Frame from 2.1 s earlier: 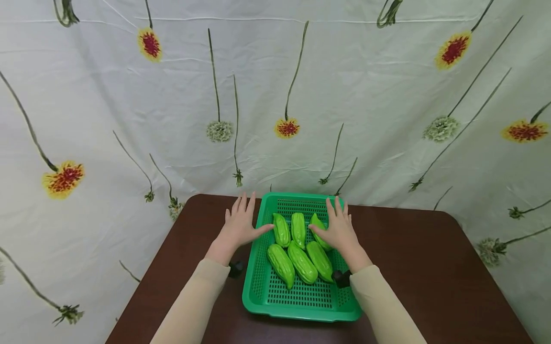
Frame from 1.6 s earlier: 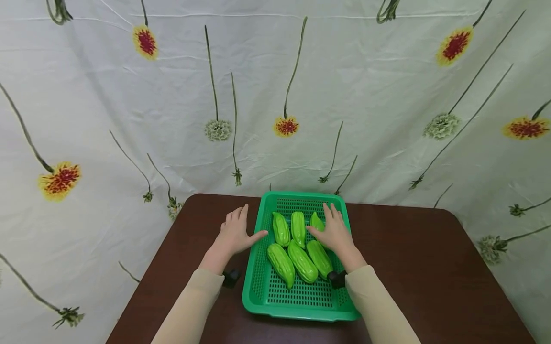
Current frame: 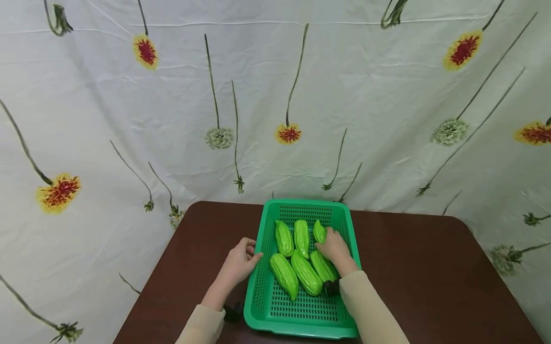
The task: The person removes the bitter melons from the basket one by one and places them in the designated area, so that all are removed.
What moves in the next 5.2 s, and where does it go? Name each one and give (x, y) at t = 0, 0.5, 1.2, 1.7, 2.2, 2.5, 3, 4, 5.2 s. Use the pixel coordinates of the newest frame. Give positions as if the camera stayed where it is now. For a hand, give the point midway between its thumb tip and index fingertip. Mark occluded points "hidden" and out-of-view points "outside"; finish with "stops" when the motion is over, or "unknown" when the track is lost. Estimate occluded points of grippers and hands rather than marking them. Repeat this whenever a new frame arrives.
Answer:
green bitter melon: (320, 235) (320, 235) (324, 225) (348, 218) (376, 231) (377, 245) (374, 259) (375, 261) (375, 266)
right hand: (312, 235) (312, 236) (315, 223) (339, 214) (366, 226) (367, 240) (364, 253) (364, 256) (333, 221)

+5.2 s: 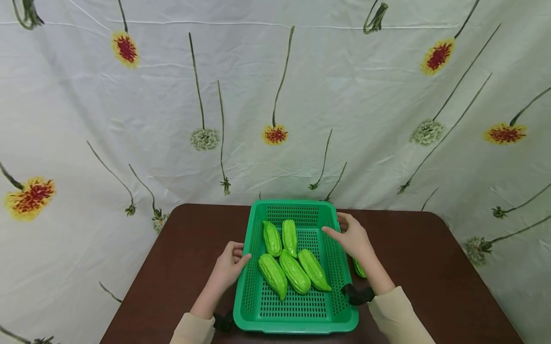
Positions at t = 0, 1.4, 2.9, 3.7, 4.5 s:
green bitter melon: (313, 269) (313, 269) (312, 259) (350, 231) (384, 251)
right hand: (320, 219) (297, 253) (297, 250) (336, 221) (372, 243)

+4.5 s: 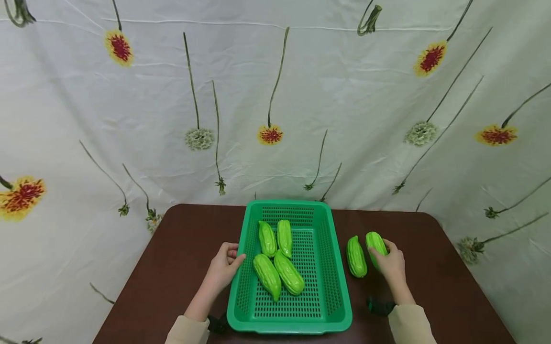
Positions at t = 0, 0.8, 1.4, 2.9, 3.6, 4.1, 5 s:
right hand: (366, 243) (362, 250) (366, 250) (330, 208) (285, 228) (273, 247) (276, 271)

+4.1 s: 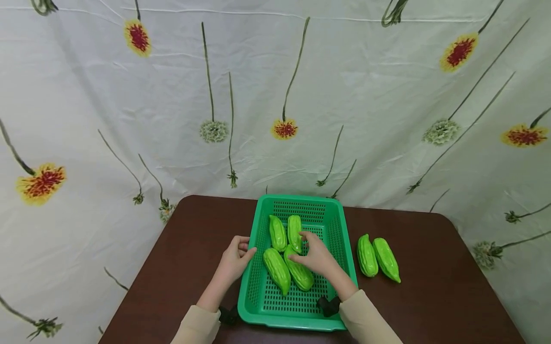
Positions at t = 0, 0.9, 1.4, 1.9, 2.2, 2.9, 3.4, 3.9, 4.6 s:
green bitter melon: (299, 269) (298, 269) (299, 267) (302, 252) (313, 239) (363, 221) (389, 224) (401, 240) (407, 255)
right hand: (283, 243) (285, 266) (286, 265) (292, 250) (302, 238) (352, 219) (380, 223) (391, 240) (397, 255)

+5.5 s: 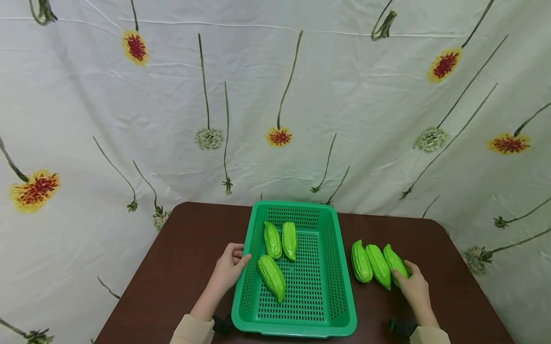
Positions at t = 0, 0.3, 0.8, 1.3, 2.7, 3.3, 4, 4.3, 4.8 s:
right hand: (388, 264) (391, 261) (392, 239) (370, 218) (293, 220) (283, 226) (280, 238) stops

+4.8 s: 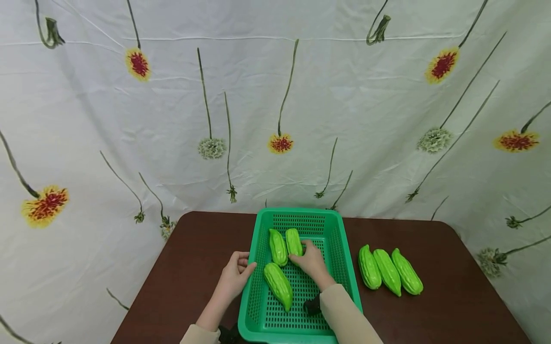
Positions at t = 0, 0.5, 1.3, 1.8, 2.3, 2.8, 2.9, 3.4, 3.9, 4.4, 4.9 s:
green bitter melon: (294, 247) (297, 244) (300, 231) (322, 221) (355, 227) (377, 250) (379, 255) (382, 283) (378, 304) (384, 311) (384, 313)
right hand: (285, 248) (288, 246) (292, 233) (314, 223) (346, 229) (369, 253) (372, 258) (375, 288) (369, 309) (374, 317) (375, 320)

